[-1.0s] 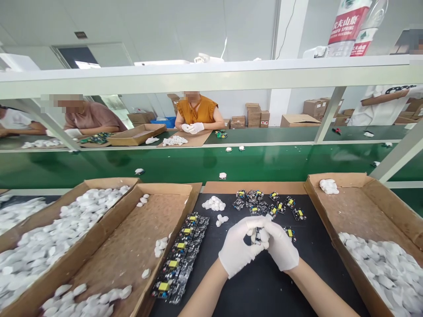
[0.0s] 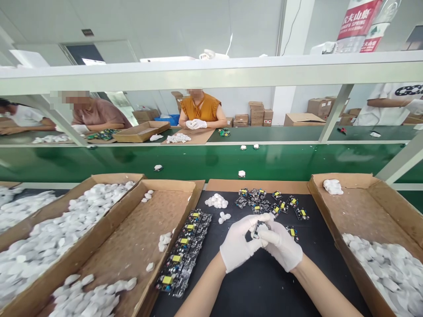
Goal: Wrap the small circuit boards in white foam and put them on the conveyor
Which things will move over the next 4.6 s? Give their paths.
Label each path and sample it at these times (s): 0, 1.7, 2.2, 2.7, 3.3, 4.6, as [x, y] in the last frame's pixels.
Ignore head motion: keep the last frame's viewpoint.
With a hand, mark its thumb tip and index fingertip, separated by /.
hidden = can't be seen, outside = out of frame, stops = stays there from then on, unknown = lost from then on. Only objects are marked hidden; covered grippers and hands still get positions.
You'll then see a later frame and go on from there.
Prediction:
right hand: [257, 232]/[258, 233] [279, 223]/[248, 234] unknown

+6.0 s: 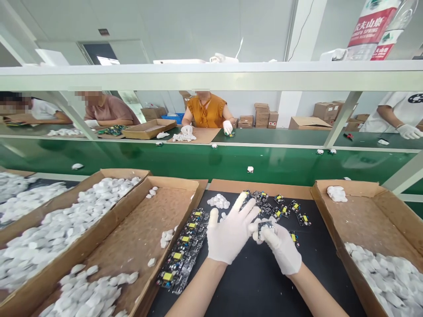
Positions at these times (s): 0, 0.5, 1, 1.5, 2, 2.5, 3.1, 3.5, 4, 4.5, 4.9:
small circuit board with white foam: [262, 230] [265, 232] [264, 229] [260, 234] [253, 240] [250, 191] [267, 186] stops
left hand: [216, 207]/[244, 198] [242, 224]/[235, 223] [249, 220]/[250, 207] [264, 240]/[265, 218] [262, 238]/[267, 222] [237, 218]/[235, 207] [230, 218]/[232, 206] [230, 214]/[234, 205] [232, 208]/[238, 202] [235, 208]/[245, 202] [244, 212]/[251, 209]
right hand: [260, 228]/[260, 244] [262, 226]/[264, 240] [269, 221]/[267, 235] [269, 221]/[256, 223] [256, 231]/[251, 241] [259, 186]/[263, 188] [273, 176]/[276, 175] [270, 209]/[263, 205] [249, 236]/[242, 222] [264, 225]/[259, 224] [267, 230]/[263, 228]

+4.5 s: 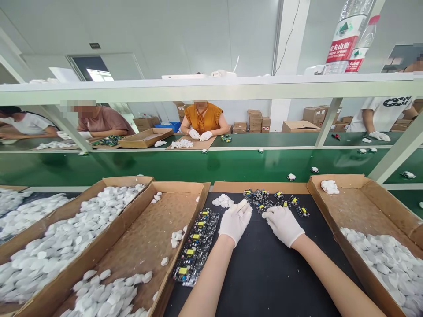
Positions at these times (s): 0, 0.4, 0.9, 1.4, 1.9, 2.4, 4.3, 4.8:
clump of white foam pieces: hidden hidden [270, 215] [262, 230] [274, 255] stops
white foam piece: hidden hidden hidden [267, 218] [269, 221] [263, 236] [263, 223] [270, 225]
left hand: [240, 204]/[249, 199] [249, 208]/[255, 205] [261, 214]/[263, 210] [266, 221]/[267, 228] [270, 227]/[272, 231] [269, 231]/[272, 235] unknown
right hand: [268, 219]/[263, 218] [271, 223]/[267, 221] [272, 207]/[266, 207] [268, 215]/[264, 211] [270, 215]/[264, 214] [272, 221]/[263, 221] [265, 228]/[263, 225] [295, 200]/[292, 195]

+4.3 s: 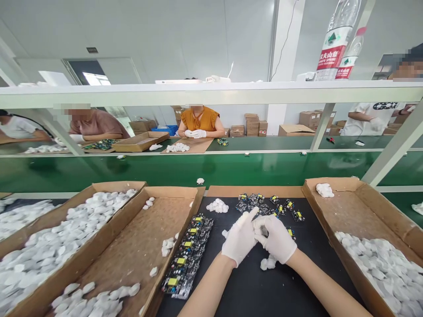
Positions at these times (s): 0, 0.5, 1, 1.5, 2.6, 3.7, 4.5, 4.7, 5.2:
small black and yellow circuit board: [289, 204] [286, 208] [283, 211] [284, 220] [256, 221] [260, 227] [261, 228] [262, 230] [263, 218]
white foam piece: [258, 228] [264, 231] [263, 232] [264, 230] [260, 218] [263, 228] [265, 231] [266, 233] [258, 220]
right hand: [259, 233]/[258, 230] [291, 204]/[288, 198] [286, 203]/[281, 198] [282, 224]/[285, 221] [264, 226]/[258, 220] [261, 227]/[260, 228] [266, 228]/[259, 228] [267, 232]/[257, 228] [261, 226]/[256, 216]

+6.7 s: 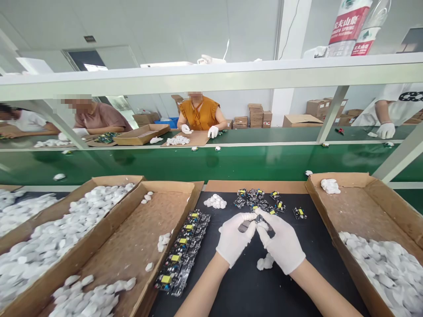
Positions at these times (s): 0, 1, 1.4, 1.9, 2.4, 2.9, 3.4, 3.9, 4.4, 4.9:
small black and yellow circuit board: [258, 220] [255, 225] [255, 225] [257, 224] [260, 228] [261, 231] [261, 231] [261, 232] [260, 237] [259, 236]
white foam piece: [253, 223] [251, 228] [251, 229] [260, 225] [264, 231] [264, 232] [264, 231] [265, 232] [256, 240] [253, 235]
left hand: [252, 224]/[256, 217] [249, 229]/[257, 224] [247, 227]/[256, 225] [259, 231]/[260, 211] [261, 232]/[263, 216] [261, 233]/[263, 217] [260, 231]/[263, 217] [262, 234]/[264, 217] [266, 245]/[267, 223] [266, 247]/[265, 223]
right hand: [262, 226]/[254, 212] [261, 230]/[251, 215] [260, 230]/[252, 215] [260, 222]/[259, 225] [265, 220]/[261, 227] [262, 226]/[264, 233] [259, 228]/[258, 231] [258, 228]/[258, 228] [258, 234]/[256, 242] [258, 239]/[253, 240]

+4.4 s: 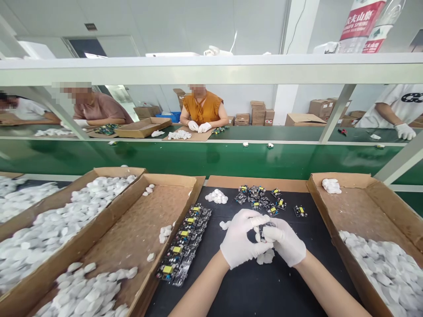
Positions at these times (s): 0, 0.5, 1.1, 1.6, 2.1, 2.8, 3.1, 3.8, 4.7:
left hand: [267, 240]/[269, 219] [267, 242]/[267, 219] [265, 241]/[271, 221] [272, 247]/[269, 221] [260, 235]/[264, 218] [263, 235]/[264, 218] stops
right hand: [260, 229]/[258, 237] [261, 234]/[255, 235] [258, 234]/[255, 237] [258, 236]/[255, 238] [265, 218]/[250, 229] [260, 224]/[248, 228] [257, 228]/[247, 235] [257, 226]/[251, 232] [262, 220]/[256, 233]

